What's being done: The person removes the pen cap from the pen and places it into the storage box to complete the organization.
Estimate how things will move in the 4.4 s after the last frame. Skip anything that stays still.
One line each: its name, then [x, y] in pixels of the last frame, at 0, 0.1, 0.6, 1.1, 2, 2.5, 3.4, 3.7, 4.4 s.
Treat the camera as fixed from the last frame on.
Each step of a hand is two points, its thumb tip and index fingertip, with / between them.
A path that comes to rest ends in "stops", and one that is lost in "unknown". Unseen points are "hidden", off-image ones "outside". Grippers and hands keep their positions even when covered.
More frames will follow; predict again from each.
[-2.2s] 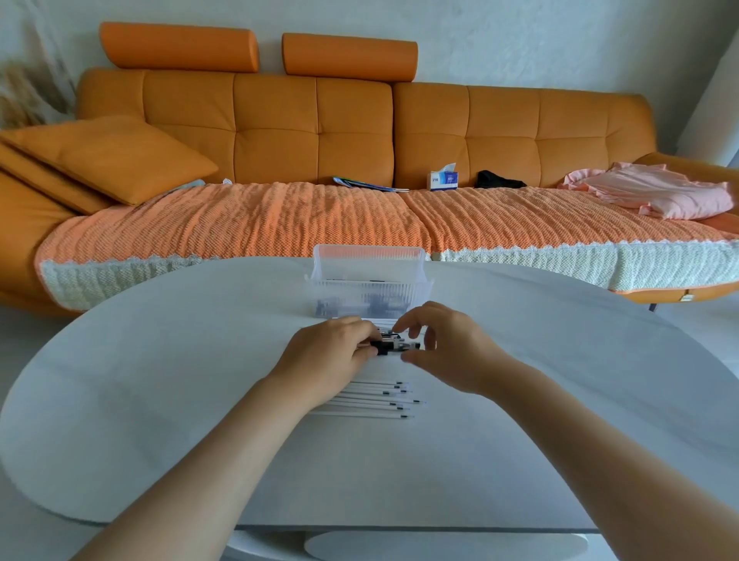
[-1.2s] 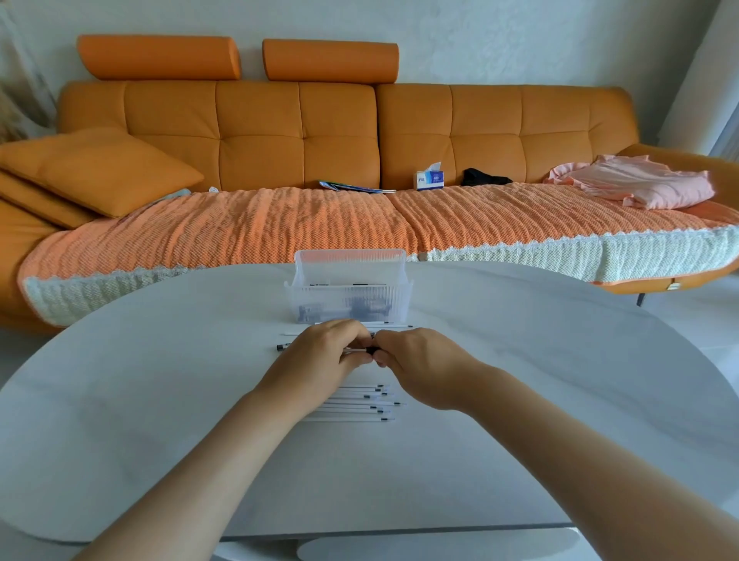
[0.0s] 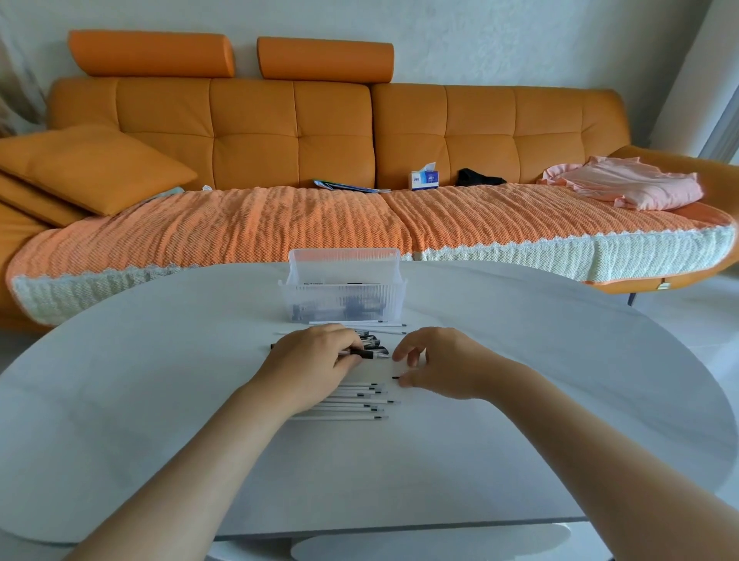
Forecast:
clear pen with black grip: [350, 353] [352, 352] [350, 350] [347, 354] [328, 348] [314, 335] [333, 363] [333, 363] [323, 337]
silver cone pen tip: [382, 356] [384, 355] [378, 351] [377, 357] [387, 350] [389, 352] [400, 350] stops
white pen refill: hidden hidden hidden hidden [354, 351] [345, 358] [344, 371] stops
white pen refill: [376, 332] [376, 332] [376, 332] [376, 332] [376, 332] [376, 332] [376, 332] [376, 332] [357, 326]
left hand: [361, 352]/[365, 346] [362, 349]/[367, 345] [360, 349]/[363, 346] [358, 353]/[360, 351] [338, 346]/[339, 348] [325, 336]/[325, 333] [348, 365]/[350, 359] [345, 365]/[348, 360] [330, 334]/[334, 329]
right hand: [396, 375]/[392, 359] [393, 363]/[388, 350] [378, 347]/[380, 355] [369, 367]/[374, 349] [384, 347]/[388, 348] [387, 350]/[393, 353] [400, 361]/[404, 358] [406, 321]/[401, 321] [406, 318]/[401, 323]

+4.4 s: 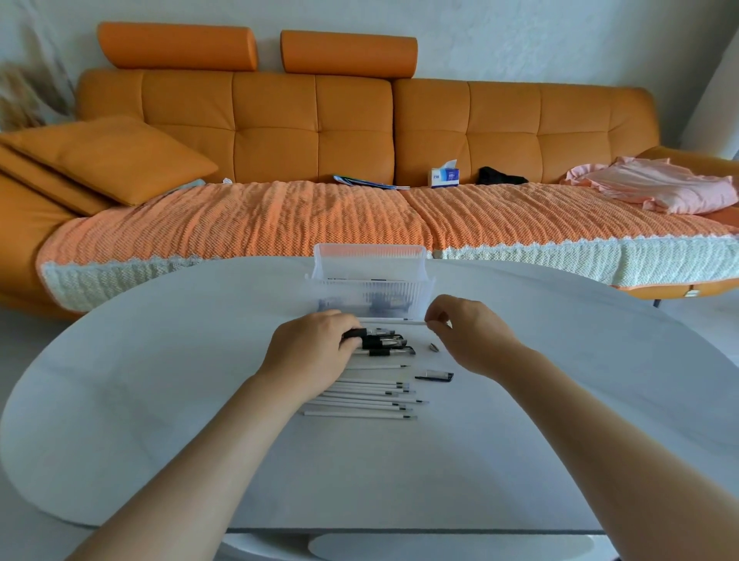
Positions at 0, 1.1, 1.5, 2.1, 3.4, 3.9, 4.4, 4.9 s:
clear pen with black grip: [351, 333] [338, 318] [342, 320] [345, 318] [367, 342] [376, 349] [392, 346] [371, 335]
white pen refill: [390, 323] [386, 312] [389, 314] [390, 314] [395, 343] [401, 349] hidden hidden
left hand: [359, 330]/[362, 325] [344, 311]/[352, 310] [341, 311]/[354, 317] [341, 311]/[357, 314] [380, 338]/[384, 343] [396, 347]/[399, 346] [405, 344]/[404, 351] [393, 328]/[392, 338]
right hand: [434, 317]/[428, 322] [440, 304]/[422, 311] [440, 307]/[423, 314] [439, 309]/[423, 313] [404, 340]/[407, 347] [405, 350]/[406, 353] [421, 348]/[418, 357] [420, 328]/[414, 338]

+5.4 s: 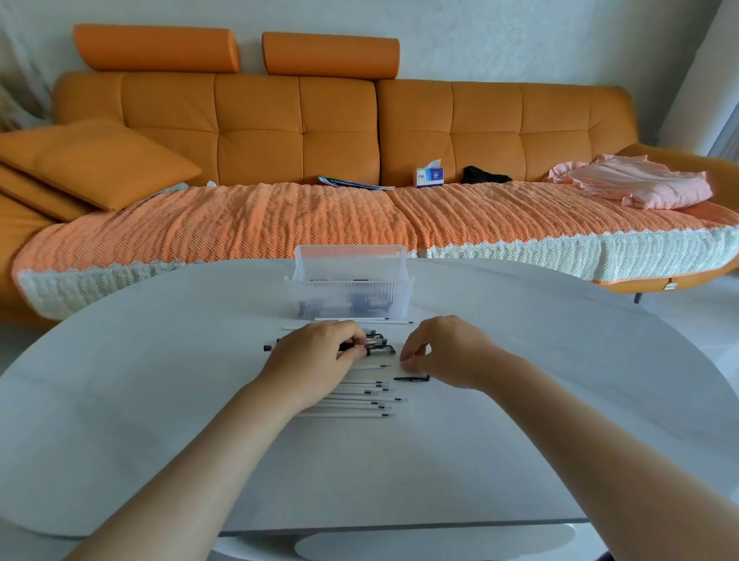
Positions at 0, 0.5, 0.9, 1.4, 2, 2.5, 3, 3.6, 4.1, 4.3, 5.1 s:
clear pen with black grip: [345, 346] [346, 346] [348, 344] [354, 345] [356, 346] [360, 350] [362, 350] [367, 349] [358, 349] stops
clear pen cap with black clip: [412, 378] [412, 378] [412, 378] [412, 378] [412, 378] [412, 378] [412, 378] [412, 378] [411, 382] [420, 360] [398, 341]
silver cone pen tip: hidden [415, 346] [401, 338] [387, 345] [380, 346] [384, 351] [386, 352] [391, 351] [384, 351] [389, 349] hidden
left hand: [364, 345]/[366, 342] [367, 347]/[363, 339] [370, 345]/[365, 342] [378, 346]/[372, 346] [371, 346]/[371, 344] [378, 355]/[378, 351] [380, 357]/[381, 352] [380, 354]/[384, 349] [369, 348]/[378, 340] [374, 345]/[381, 337] [369, 344]/[379, 343]
right hand: [404, 362]/[403, 360] [416, 332]/[413, 328] [402, 335]/[401, 333] [386, 349]/[387, 343] [380, 343]/[380, 346] [382, 345]/[387, 359] [381, 352]/[383, 349] [389, 350]/[392, 353] [408, 380]/[407, 371] [417, 361]/[415, 353] [381, 343]/[386, 353]

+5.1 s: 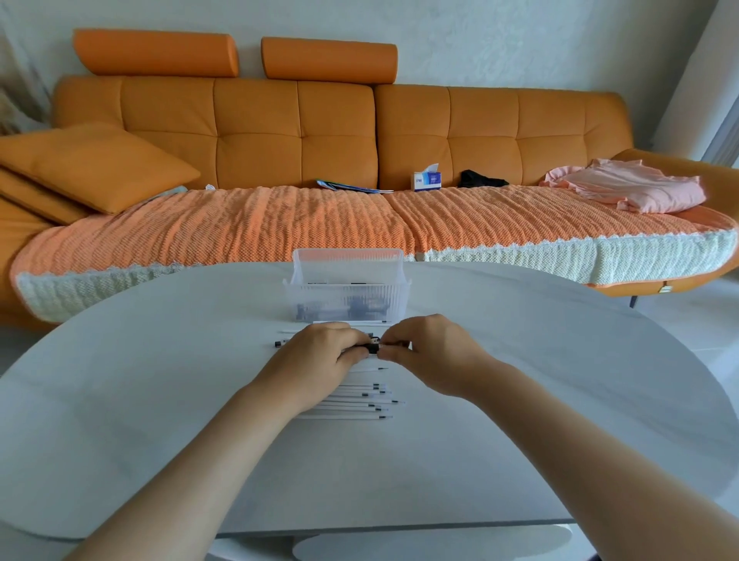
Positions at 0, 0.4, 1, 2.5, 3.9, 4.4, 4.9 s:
clear pen with black grip: [358, 346] [342, 351] [330, 307] hidden hidden hidden hidden
clear pen cap with black clip: [395, 344] [373, 351] [365, 305] hidden hidden hidden hidden
white pen refill: [366, 369] [366, 369] [366, 369] [366, 369] [371, 342] [367, 347] [360, 362]
left hand: [366, 347]/[376, 346] [351, 354]/[362, 347] [317, 318]/[319, 298] [358, 354]/[363, 355] [362, 343]/[359, 348] [355, 343]/[355, 350] [349, 351]/[347, 358]
right hand: [378, 346]/[383, 355] [364, 354]/[368, 369] [360, 302]/[346, 292] [403, 344]/[408, 345] [387, 341]/[385, 345] [376, 351]/[372, 349] [364, 354]/[374, 367]

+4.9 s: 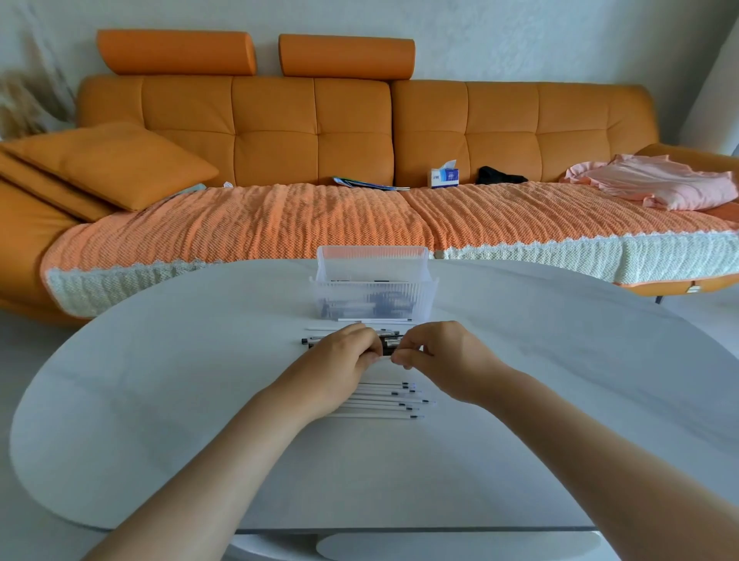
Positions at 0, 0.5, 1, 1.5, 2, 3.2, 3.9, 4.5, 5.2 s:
white pen refill: [386, 359] [375, 377] stops
clear pen with black grip: [379, 353] [379, 353] [376, 345] [374, 347] [370, 345] [373, 350] [380, 350] [385, 352] [322, 336]
clear pen cap with black clip: [406, 352] [406, 352] [399, 345] [405, 347] hidden [432, 375] stops
silver cone pen tip: hidden hidden hidden hidden hidden [412, 350] [416, 352] [418, 353] [431, 341]
left hand: [379, 350]/[377, 357] [376, 364]/[377, 366] [375, 348]/[380, 327] [394, 349]/[389, 342] [389, 349]/[387, 348] [379, 348]/[385, 347] [391, 350]/[389, 348] [392, 345]/[391, 349] [323, 334]/[329, 337]
right hand: [395, 353]/[405, 366] [407, 350]/[403, 347] [411, 330]/[405, 335] [401, 344]/[404, 358] [398, 343]/[405, 352] [418, 345]/[411, 337] [406, 358]/[409, 345] [406, 357]/[414, 346] [429, 336]/[432, 348]

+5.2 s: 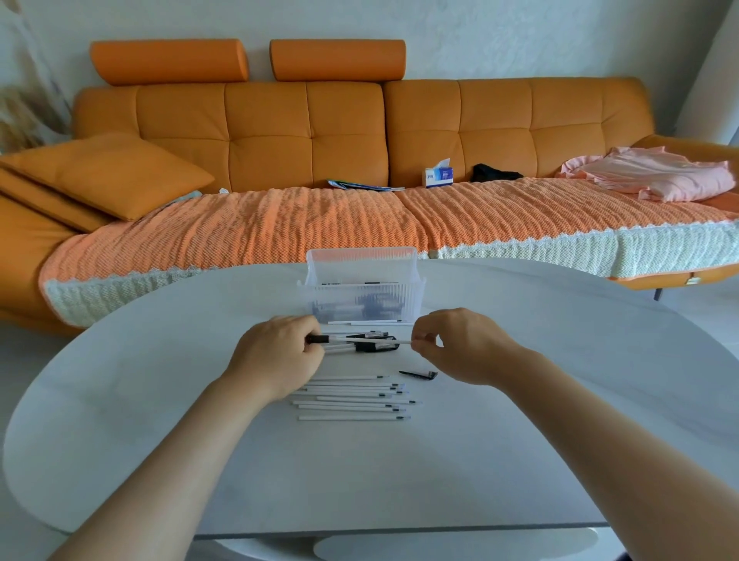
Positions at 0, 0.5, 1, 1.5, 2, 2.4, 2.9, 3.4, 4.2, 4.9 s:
clear pen with black grip: [313, 339] [344, 343] [349, 353] [348, 361] [345, 347] [342, 340] [332, 328] [337, 326] [339, 341] [356, 346]
white pen refill: [367, 341] [367, 349] [372, 359] [361, 369] stops
white pen refill: [367, 325] [367, 325] [367, 325] [367, 325] [382, 327] [378, 322] [375, 319] [379, 322] [380, 334] [380, 343]
left hand: [309, 338]/[316, 340] [352, 348]/[357, 341] [358, 348]/[362, 349] [356, 357]/[362, 355] [351, 343]/[362, 330] [348, 337]/[355, 328] [342, 320]/[339, 330] [343, 321]/[349, 323] [354, 336]/[360, 334] [373, 346]/[374, 344]
right hand: [415, 337]/[419, 349] [385, 346]/[388, 351] [416, 345]/[414, 342] [415, 356]/[409, 347] [418, 321]/[410, 316] [423, 316]/[421, 325] [421, 316]/[418, 324] [421, 317]/[417, 322] [415, 331]/[413, 332] [394, 341]/[393, 345]

